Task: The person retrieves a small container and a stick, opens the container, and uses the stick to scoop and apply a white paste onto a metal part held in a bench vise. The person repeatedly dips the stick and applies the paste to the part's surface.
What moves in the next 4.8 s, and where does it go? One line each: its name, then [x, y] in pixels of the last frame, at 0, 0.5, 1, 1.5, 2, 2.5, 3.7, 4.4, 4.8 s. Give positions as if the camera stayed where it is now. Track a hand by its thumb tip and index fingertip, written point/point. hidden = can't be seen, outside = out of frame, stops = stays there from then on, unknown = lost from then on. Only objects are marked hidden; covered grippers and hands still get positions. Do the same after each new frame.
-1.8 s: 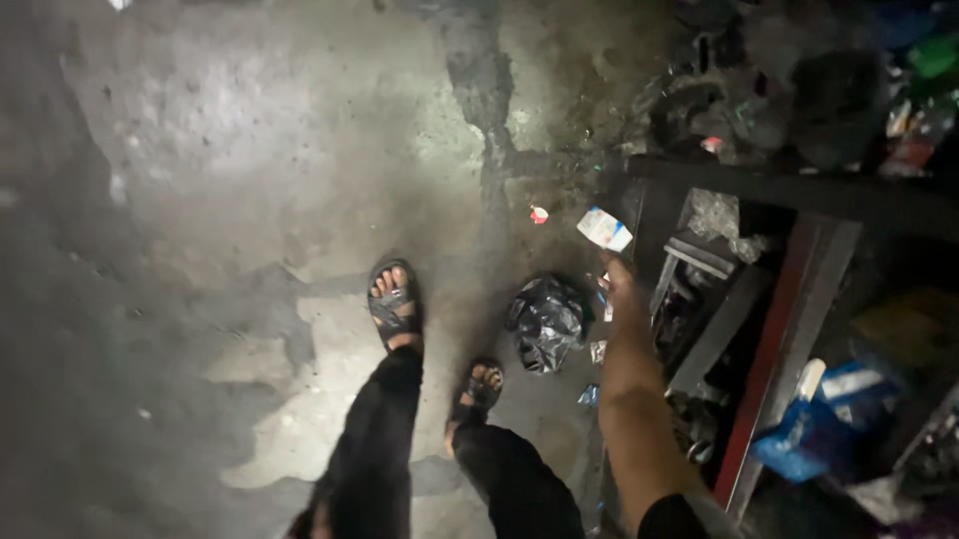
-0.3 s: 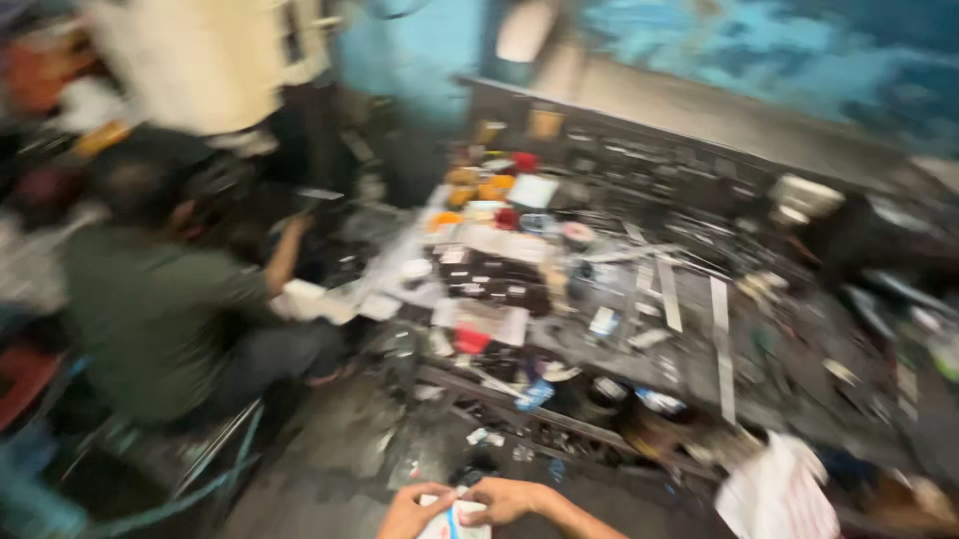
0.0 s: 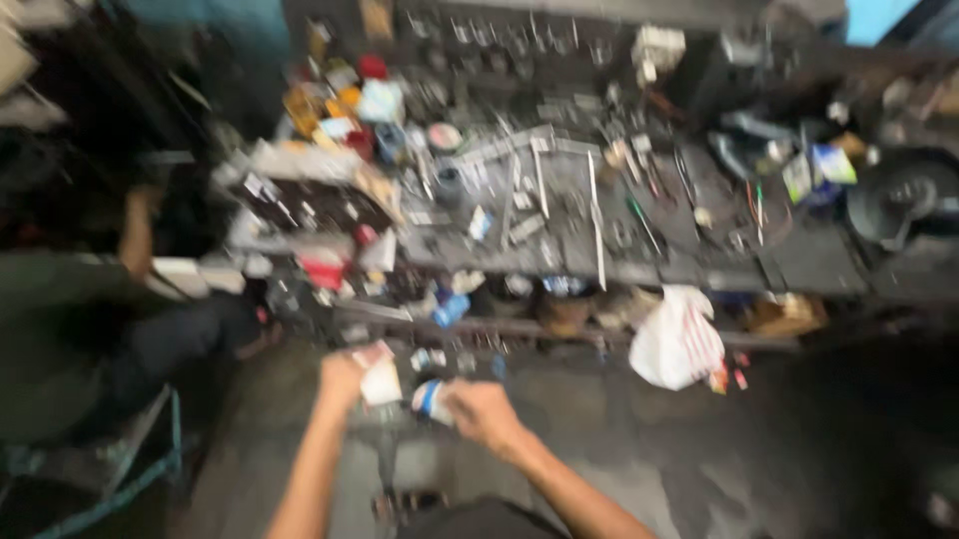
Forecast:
white and blue cardboard packet sleeve: [435, 400] [627, 477] [577, 471] [601, 424] [729, 408] hidden [642, 417] [482, 319] [552, 302]
white inner packet tray with orange flap: [378, 374] [450, 438] [548, 399] [603, 372] hidden hidden hidden hidden hidden
left hand: [381, 353]/[377, 355] [459, 406]/[443, 417] [558, 373]/[559, 385] [597, 347]/[600, 361] [644, 373]/[620, 364] [634, 369]/[617, 374] [642, 401]/[635, 399] [470, 312]/[467, 305] [549, 287]/[542, 282]
right hand: [452, 411]/[448, 401] [637, 488]/[650, 466] [577, 427]/[593, 407] [604, 385]/[625, 380] [750, 382]/[748, 387] [888, 295]/[871, 301] [644, 399]/[643, 392] [626, 350]/[599, 331] [556, 296]/[545, 284]

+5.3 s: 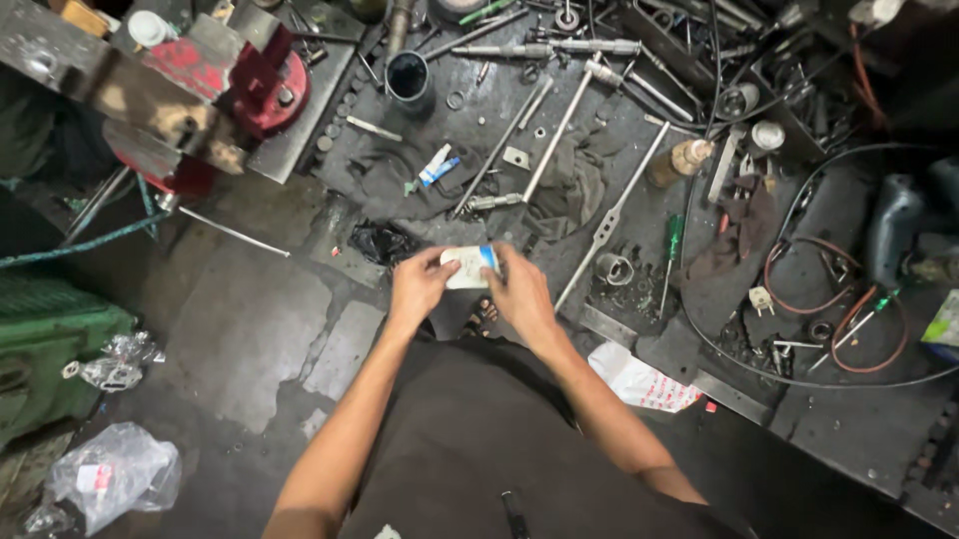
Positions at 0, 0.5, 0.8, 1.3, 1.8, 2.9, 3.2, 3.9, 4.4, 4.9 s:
white and blue cardboard packet sleeve: [469, 266] [471, 227] stops
small white adhesive tube: [435, 162] [443, 178] [448, 188] [456, 205] [477, 221] [445, 209] [446, 207] [448, 207] [449, 207] hidden
left hand: [457, 263]/[451, 249] [432, 228]/[432, 213] [397, 213]/[396, 201] [437, 206]/[438, 199] [471, 223]/[468, 214] [461, 209]/[454, 203] [455, 205]/[448, 203] [458, 222]/[464, 212] [452, 208]/[450, 207] [455, 209]/[458, 206]
right hand: [485, 269]/[495, 247] [447, 176]/[426, 164] [457, 177]/[439, 166] [438, 212]/[445, 182] [504, 219]/[494, 241] [490, 235]/[497, 230] [482, 247]/[482, 240] stops

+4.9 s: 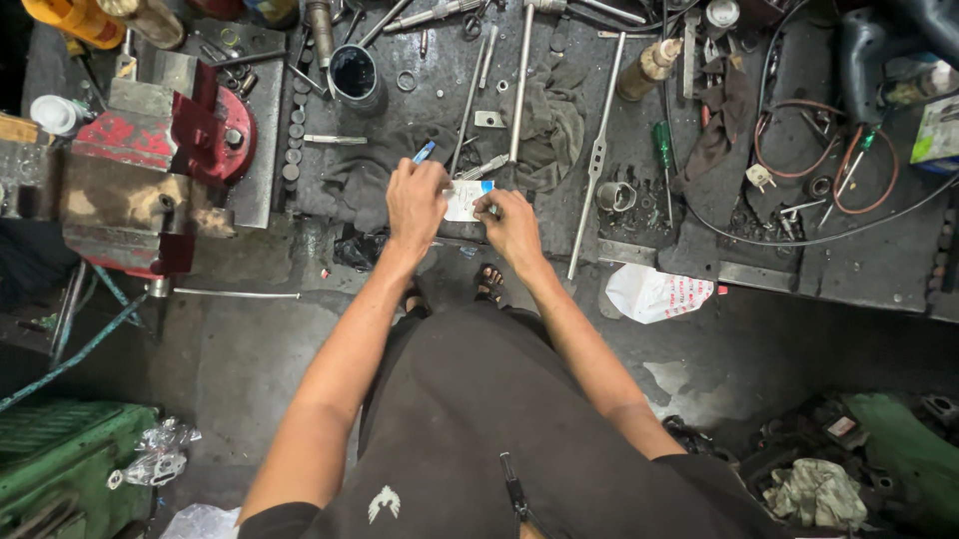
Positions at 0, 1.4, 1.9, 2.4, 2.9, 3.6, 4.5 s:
small white adhesive tube: hidden [425, 204] [411, 207] [401, 212] [409, 245] hidden hidden
left hand: [441, 188]/[443, 185] [411, 205]/[402, 202] [398, 211]/[389, 211] [393, 214]/[383, 219] [393, 239]/[384, 241] [386, 249]/[381, 259] [424, 176]/[418, 165]
right hand: [477, 214]/[481, 208] [446, 210]/[447, 194] [436, 204]/[437, 208] [416, 197]/[422, 222] [432, 230]/[437, 258] [400, 273]/[396, 247] [468, 243]/[475, 210]

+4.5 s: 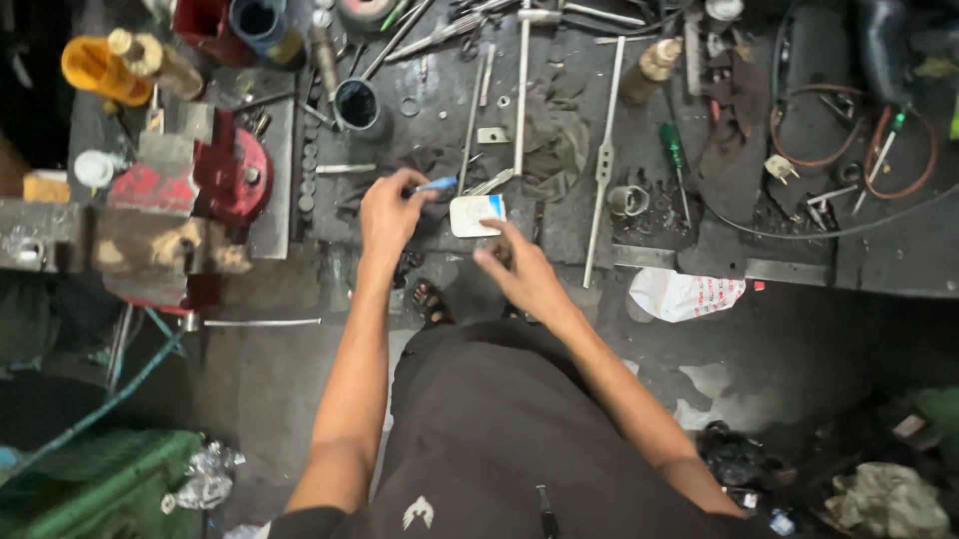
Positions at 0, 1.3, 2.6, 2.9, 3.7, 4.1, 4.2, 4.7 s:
small blue adhesive tube: [436, 186] [441, 236] [442, 198] [444, 197] [449, 196] [440, 210] [438, 213] [427, 232]
left hand: [433, 195]/[426, 185] [433, 242]/[429, 229] [449, 195]/[439, 192] [451, 196]/[445, 195] [457, 194]/[452, 193] [451, 206]/[449, 203] [449, 205]/[445, 201] [429, 229]/[421, 229]
right hand: [479, 258]/[483, 225] [463, 236]/[465, 228] [484, 240]/[492, 225] [481, 243]/[487, 230] [480, 241]/[486, 224] [481, 236]/[486, 222] [482, 235]/[485, 221] [475, 227]/[474, 217]

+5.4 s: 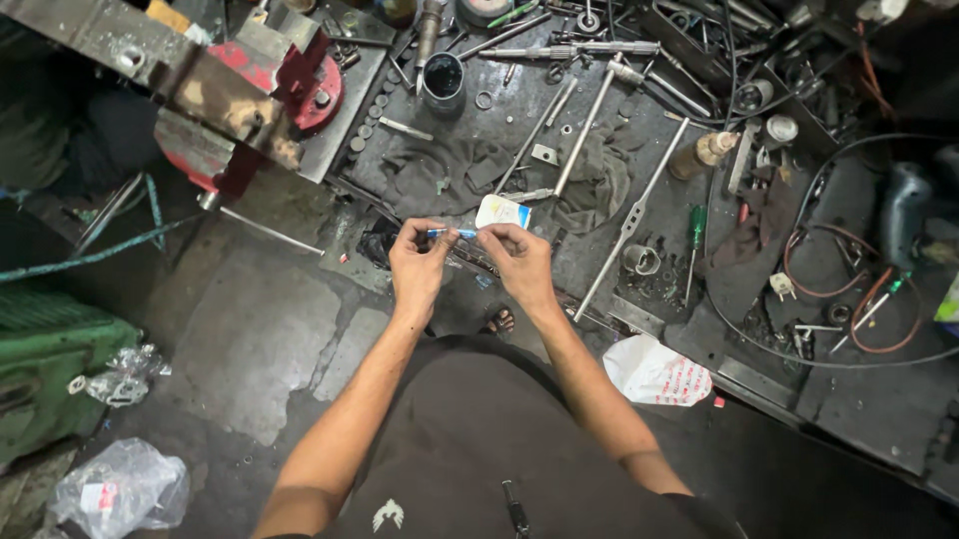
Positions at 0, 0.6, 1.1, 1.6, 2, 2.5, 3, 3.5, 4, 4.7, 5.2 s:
small blue adhesive tube: [453, 234] [415, 274] [347, 309] [321, 324] hidden hidden hidden hidden hidden hidden hidden
small yellow and blue matchbox: hidden hidden hidden [342, 155] [342, 155] [332, 180] [318, 315] [352, 324] [382, 427] [420, 383] [419, 306]
left hand: [456, 231]/[446, 231] [415, 272]/[405, 275] [347, 306]/[340, 309] [316, 321]/[305, 317] [310, 374]/[305, 373] [302, 354]/[302, 349] [333, 327]/[304, 314] [344, 335]/[339, 322] [388, 427]/[376, 417] [420, 383]/[410, 373] [422, 313]/[411, 299]
right hand: [485, 236]/[484, 236] [442, 270]/[445, 262] [374, 313]/[377, 305] [341, 309]/[343, 317] [347, 163]/[355, 184] [307, 171]/[325, 178] [331, 320]/[327, 304] [374, 332]/[371, 324] [407, 447]/[409, 437] [436, 400]/[440, 392] [435, 329]/[440, 322]

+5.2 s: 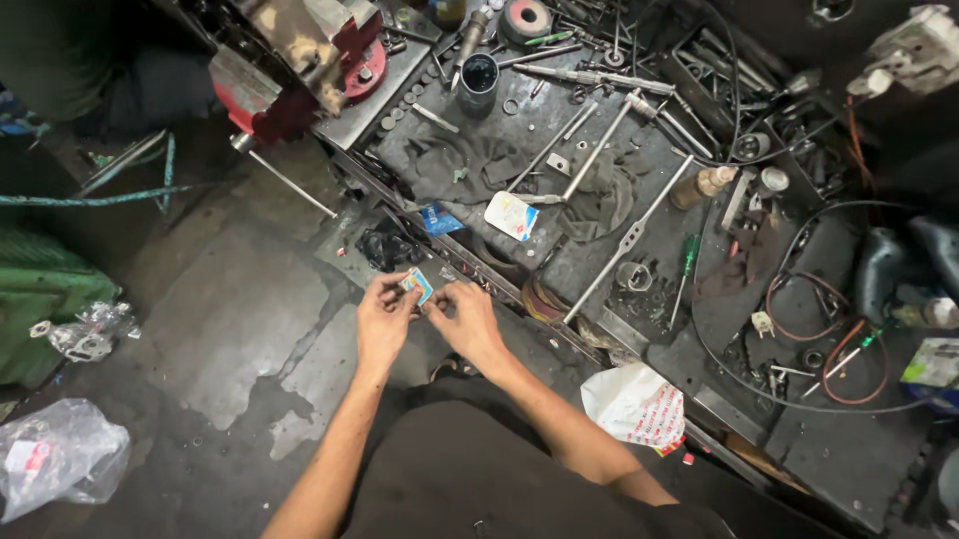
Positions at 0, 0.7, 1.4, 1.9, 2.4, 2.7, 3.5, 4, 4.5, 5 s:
white and blue cardboard packet sleeve: [511, 216] [511, 216] [511, 216] [498, 227] [458, 226] [332, 258] [10, 405] outside [43, 373] [92, 335]
small yellow and blue matchbox: [415, 286] [389, 256] [458, 234] [457, 185] hidden hidden hidden hidden hidden hidden
wooden matchstick: hidden [441, 277] [547, 247] [525, 219] [485, 224] [427, 243] [75, 360] [44, 368] [97, 332] [158, 294]
left hand: [417, 292]/[409, 277] [408, 254]/[390, 234] [469, 241]/[475, 223] [480, 232]/[458, 188] [427, 245]/[412, 208] [326, 257]/[332, 241] [40, 368]/[78, 357] [11, 367]/[52, 352] [67, 338]/[104, 324] [107, 303]/[140, 290]
right hand: [428, 307]/[434, 302] [446, 291]/[458, 280] [545, 250]/[552, 253] [524, 225]/[532, 222] [482, 230]/[485, 231] [423, 256]/[423, 254] [95, 372]/[74, 364] [61, 377]/[40, 367] [115, 345]/[99, 332] [172, 305]/[166, 293]

